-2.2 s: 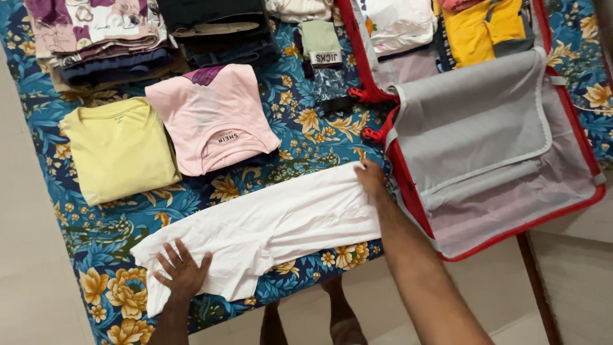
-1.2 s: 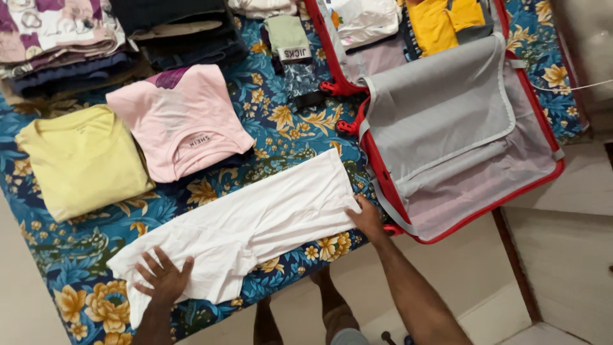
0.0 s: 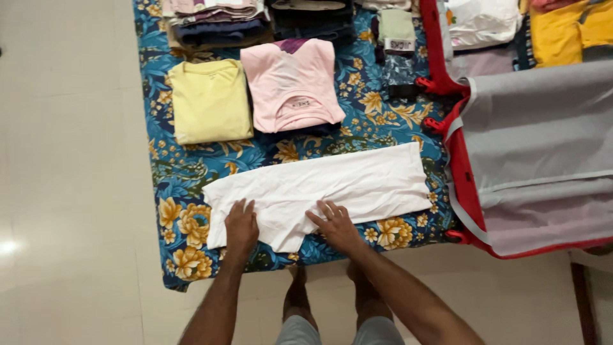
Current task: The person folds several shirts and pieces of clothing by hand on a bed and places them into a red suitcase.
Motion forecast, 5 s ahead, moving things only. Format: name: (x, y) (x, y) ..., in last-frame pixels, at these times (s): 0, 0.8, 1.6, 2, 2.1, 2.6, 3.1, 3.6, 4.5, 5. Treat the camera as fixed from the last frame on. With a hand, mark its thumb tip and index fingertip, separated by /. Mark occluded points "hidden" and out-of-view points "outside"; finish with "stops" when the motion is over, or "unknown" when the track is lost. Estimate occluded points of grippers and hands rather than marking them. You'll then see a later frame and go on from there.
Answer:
white T-shirt with red flower print: (314, 195) (316, 195) (320, 196) (303, 200) (296, 203) (304, 199) (306, 189) (307, 190) (283, 206) (295, 200)
left hand: (253, 215)/(250, 201) (236, 209)/(231, 213) (227, 236)/(220, 228) (279, 215)/(264, 197) (290, 210)/(270, 188) (295, 209)/(274, 186) (297, 201)/(272, 183) (298, 199)/(275, 182) (265, 204)/(276, 203) (291, 215)/(284, 193)
right hand: (326, 226)/(311, 210) (314, 175)/(308, 160) (295, 226)/(282, 218) (332, 207)/(325, 200) (379, 184)/(373, 175) (406, 164)/(409, 159) (408, 179)/(422, 165) (404, 183)/(408, 173) (293, 208)/(299, 189) (397, 183)/(394, 170)

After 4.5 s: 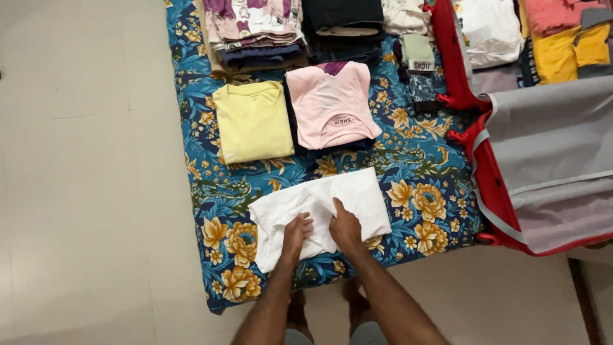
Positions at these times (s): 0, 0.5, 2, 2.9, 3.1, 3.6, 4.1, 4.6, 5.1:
white T-shirt with red flower print: (319, 215) (333, 208) (315, 217) (316, 219) (316, 217) (320, 216) (287, 221) (285, 227) (304, 217)
left hand: (301, 215)/(308, 214) (331, 222)/(321, 203) (349, 242)/(327, 196) (354, 232)/(330, 195) (355, 232)/(330, 195) (352, 232)/(329, 197) (249, 249)/(250, 251) (265, 253)/(255, 248) (291, 277)/(295, 265)
right hand: (332, 216)/(335, 197) (428, 183)/(423, 172) (354, 204)/(356, 184) (341, 175)/(339, 169) (349, 181)/(343, 175) (380, 195)/(383, 186) (249, 236)/(254, 217) (254, 210)/(250, 200) (347, 244)/(344, 238)

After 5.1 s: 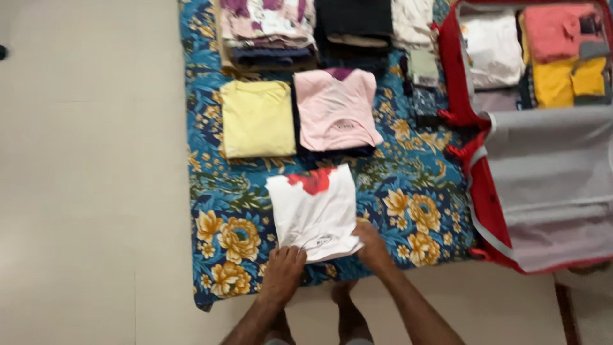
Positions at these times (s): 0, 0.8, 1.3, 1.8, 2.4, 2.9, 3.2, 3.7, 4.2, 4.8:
white T-shirt with red flower print: (314, 212) (314, 225) (316, 231) (349, 170) (339, 100) (331, 109) stops
left hand: (298, 268)/(303, 257) (286, 193)/(283, 191) (298, 231)/(288, 225) (320, 168)/(318, 155) (337, 96)/(324, 69) (331, 88)/(316, 63) (327, 87)/(313, 62) (371, 182)/(369, 148) (402, 195)/(403, 161) (427, 176)/(403, 139)
right hand: (354, 242)/(351, 235) (339, 209)/(339, 208) (334, 237)/(334, 227) (376, 176)/(377, 161) (342, 97)/(350, 70) (331, 92)/(341, 71) (328, 87)/(338, 66) (397, 180)/(410, 150) (405, 207)/(421, 170) (488, 107)/(493, 98)

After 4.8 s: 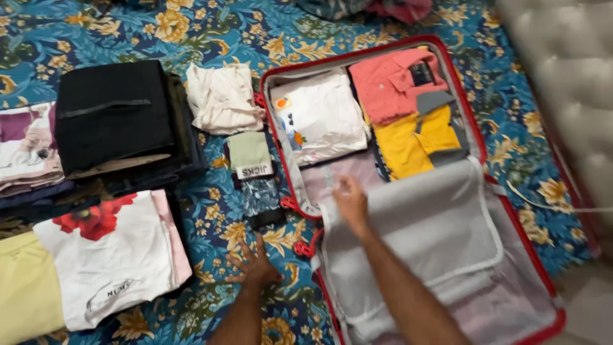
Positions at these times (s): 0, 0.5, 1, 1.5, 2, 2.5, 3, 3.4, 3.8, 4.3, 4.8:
white T-shirt with orange and blue print: (319, 115) (323, 114) (321, 111) (333, 108) (257, 279) outside outside outside outside (106, 270) (106, 264)
left hand: (286, 278)/(257, 234) (290, 278)/(260, 235) (289, 277)/(258, 235) (290, 275)/(260, 233) (242, 287)/(220, 274) (168, 335)/(169, 336) outside outside outside (66, 290)/(26, 280) (106, 242)/(81, 216)
right hand: (333, 190)/(338, 178) (327, 142)/(341, 144) (327, 127)/(330, 125) (353, 118)/(349, 115) (285, 303)/(278, 282) outside (215, 307)/(211, 278) outside/(228, 326) outside (166, 266)/(177, 234) (110, 245)/(98, 220)

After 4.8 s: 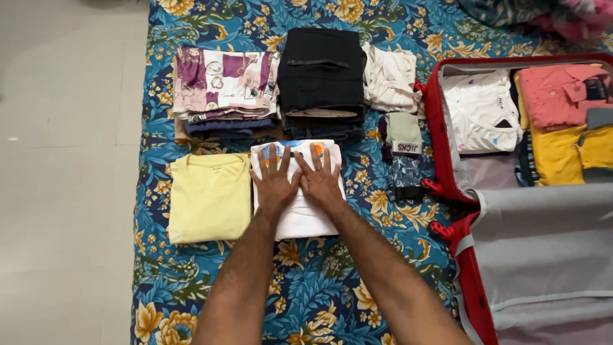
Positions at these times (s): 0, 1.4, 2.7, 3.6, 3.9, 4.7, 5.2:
white T-shirt with small colorful hearts: (482, 111) (482, 111) (491, 115) (502, 111) (475, 166) (337, 309) (334, 307)
left hand: (300, 172)/(288, 146) (403, 253)/(381, 206) (407, 261)/(377, 217) (411, 257)/(381, 213) (396, 252)/(377, 218) (286, 288)/(280, 277) (298, 315)/(293, 308)
right hand: (299, 176)/(297, 153) (487, 185)/(492, 171) (477, 124)/(472, 122) (499, 114)/(497, 105) (472, 169)/(464, 156) (342, 314)/(353, 295) (373, 317)/(373, 307)

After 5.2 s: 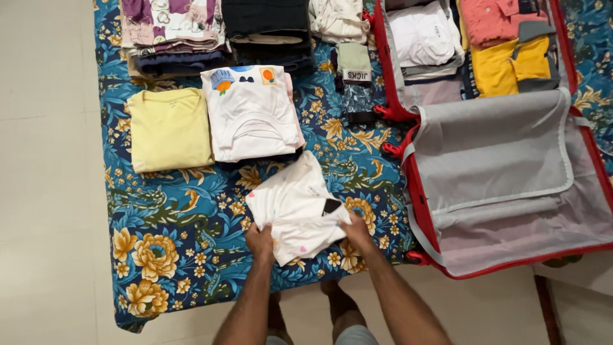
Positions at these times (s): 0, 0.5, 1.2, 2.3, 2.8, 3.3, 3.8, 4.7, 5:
white T-shirt with small colorful hearts: (297, 208) (302, 214) (258, 229) (233, 231) (281, 198) (282, 190) (282, 195) outside outside
left hand: (269, 225)/(266, 221) (301, 217)/(297, 213) (231, 247)/(223, 225) (204, 227)/(207, 214) (238, 214)/(224, 196) (249, 238)/(244, 235) (245, 202)/(243, 196) outside (4, 334)/(29, 293)
right hand: (337, 222)/(338, 215) (315, 239)/(315, 229) (318, 230)/(325, 216) (308, 227)/(303, 225) (373, 196)/(379, 186) (322, 213)/(321, 211) (296, 200)/(297, 189) outside/(521, 336) (485, 255)/(470, 238)

